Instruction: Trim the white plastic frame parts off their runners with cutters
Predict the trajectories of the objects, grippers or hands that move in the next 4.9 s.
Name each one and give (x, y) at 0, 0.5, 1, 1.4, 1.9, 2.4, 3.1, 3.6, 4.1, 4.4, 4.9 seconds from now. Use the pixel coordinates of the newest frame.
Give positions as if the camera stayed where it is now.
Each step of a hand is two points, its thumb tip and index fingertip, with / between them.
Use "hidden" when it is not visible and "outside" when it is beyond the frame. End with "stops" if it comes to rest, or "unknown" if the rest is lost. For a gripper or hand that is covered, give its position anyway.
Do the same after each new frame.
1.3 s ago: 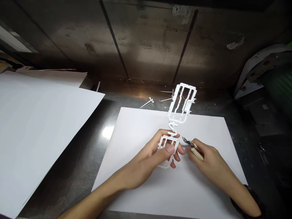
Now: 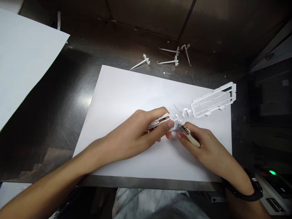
cream-handled cutters: (188, 134) (189, 139) (189, 140) (190, 141) (189, 138) (190, 138) (196, 128) (192, 127) (202, 128) (201, 132) (211, 121)
white plastic frame part: (162, 123) (163, 128) (163, 129) (163, 130) (163, 127) (164, 127) (160, 107) (132, 95) (111, 109) stops
white plastic frame part: (214, 100) (215, 110) (211, 110) (209, 111) (210, 109) (216, 108) (183, 90) (183, 90) (184, 93) (189, 125) (189, 137)
white S-shaped plastic runner: (183, 114) (185, 121) (184, 120) (185, 121) (184, 119) (185, 119) (169, 109) (159, 103) (167, 106) (175, 126) (185, 105)
left hand: (172, 126)/(173, 134) (175, 130)/(172, 141) (177, 131)/(173, 141) (175, 131)/(174, 143) (174, 132)/(174, 139) (175, 132)/(174, 138) (146, 85)/(175, 93) (143, 98)/(143, 100) (164, 110)/(164, 108) (184, 129)/(183, 125) (186, 126)/(189, 127)
right hand: (177, 134)/(184, 142) (176, 141)/(183, 152) (177, 140)/(179, 150) (177, 143)/(175, 152) (177, 140)/(187, 154) (178, 136)/(184, 148) (185, 126)/(198, 138) (184, 126)/(197, 137) (189, 124)/(194, 119) (190, 131)/(188, 123) (191, 123)/(189, 132)

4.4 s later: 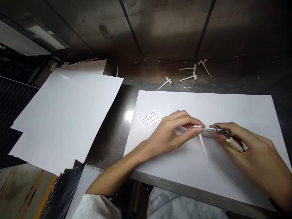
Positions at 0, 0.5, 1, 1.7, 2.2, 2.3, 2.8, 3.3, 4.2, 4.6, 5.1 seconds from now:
cream-handled cutters: (230, 139) (239, 127) (239, 123) (232, 123) (231, 125) (231, 127) (230, 132) (223, 138) (220, 144) (219, 143) (221, 146)
white plastic frame part: (211, 130) (212, 141) (199, 124) (184, 124) (168, 119) (164, 117) (164, 117) (185, 122) (187, 129) (186, 130) (186, 132)
white S-shaped plastic runner: (199, 131) (206, 113) (193, 95) (189, 95) (171, 95) (166, 91) (168, 93) (201, 113) (209, 121) (209, 122) (211, 125)
left hand: (206, 133)/(207, 131) (208, 131)/(213, 132) (197, 118)/(199, 114) (188, 116)/(198, 112) (166, 93)/(196, 109) (160, 91)/(193, 104) (160, 94)/(183, 107) (200, 124)/(197, 135) (202, 129)/(201, 141) (201, 130)/(201, 141) (201, 133)/(201, 144)
right hand: (216, 137)/(214, 129) (216, 129)/(216, 139) (219, 126)/(213, 127) (216, 126)/(214, 127) (214, 128)/(210, 129) (214, 130)/(211, 130) (211, 134)/(210, 132) (208, 137)/(210, 141) (205, 143)/(207, 149) (206, 144)/(208, 150) (205, 146)/(208, 153)

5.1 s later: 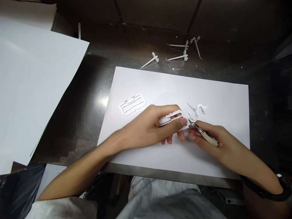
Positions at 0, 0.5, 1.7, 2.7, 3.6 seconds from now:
cream-handled cutters: (203, 133) (204, 136) (204, 133) (200, 134) (204, 124)
white plastic frame part: (173, 120) (174, 124) (174, 122) (174, 123) (164, 104)
white S-shaped plastic runner: (197, 112) (199, 115) (199, 114) (196, 115) (213, 108)
left hand: (189, 121)/(187, 133) (191, 130)/(185, 138) (188, 130)/(186, 136) (186, 129)/(184, 137) (153, 75)/(174, 82)
right hand: (189, 134)/(191, 140) (188, 141)/(194, 149) (189, 135)/(194, 144) (187, 135)/(196, 146) (196, 122)/(207, 133)

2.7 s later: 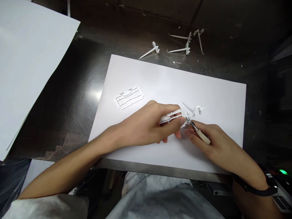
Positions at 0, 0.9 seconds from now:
cream-handled cutters: (198, 131) (201, 120)
white plastic frame part: (172, 118) (164, 96)
white S-shaped plastic runner: (194, 112) (212, 105)
left hand: (185, 125)/(183, 133) (154, 62)/(176, 73)
right hand: (185, 131)/(193, 143) (194, 118)/(204, 130)

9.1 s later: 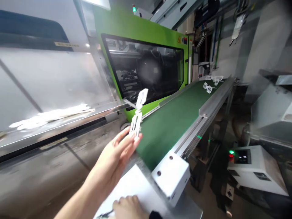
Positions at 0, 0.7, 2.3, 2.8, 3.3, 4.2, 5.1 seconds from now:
cream-handled cutters: hidden (128, 213) (129, 218) (135, 215) outside hidden (132, 211)
pair of white plastic frames on a runner: (138, 113) outside outside outside outside outside outside
left hand: (135, 135)/(132, 128) outside outside outside outside outside outside

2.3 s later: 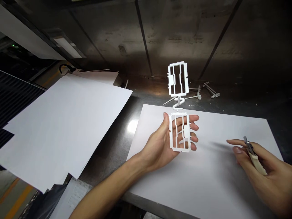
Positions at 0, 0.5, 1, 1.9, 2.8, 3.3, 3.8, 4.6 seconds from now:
cream-handled cutters: (254, 156) (254, 158) (245, 155) hidden (254, 152) (249, 154) (247, 154) (246, 153)
pair of white plastic frames on a runner: (179, 104) (179, 105) (184, 114) (175, 105) (176, 108) (189, 117) (186, 114) (199, 127)
left hand: (170, 110)/(198, 118) (171, 111)/(198, 124) (174, 115)/(197, 133) (178, 113)/(185, 123) (167, 110)/(196, 118) (160, 115)/(207, 133) (173, 115)/(205, 131) (212, 152)/(213, 147)
right hand: (235, 151)/(232, 145) (234, 152)/(236, 155) (227, 150)/(230, 156) unknown

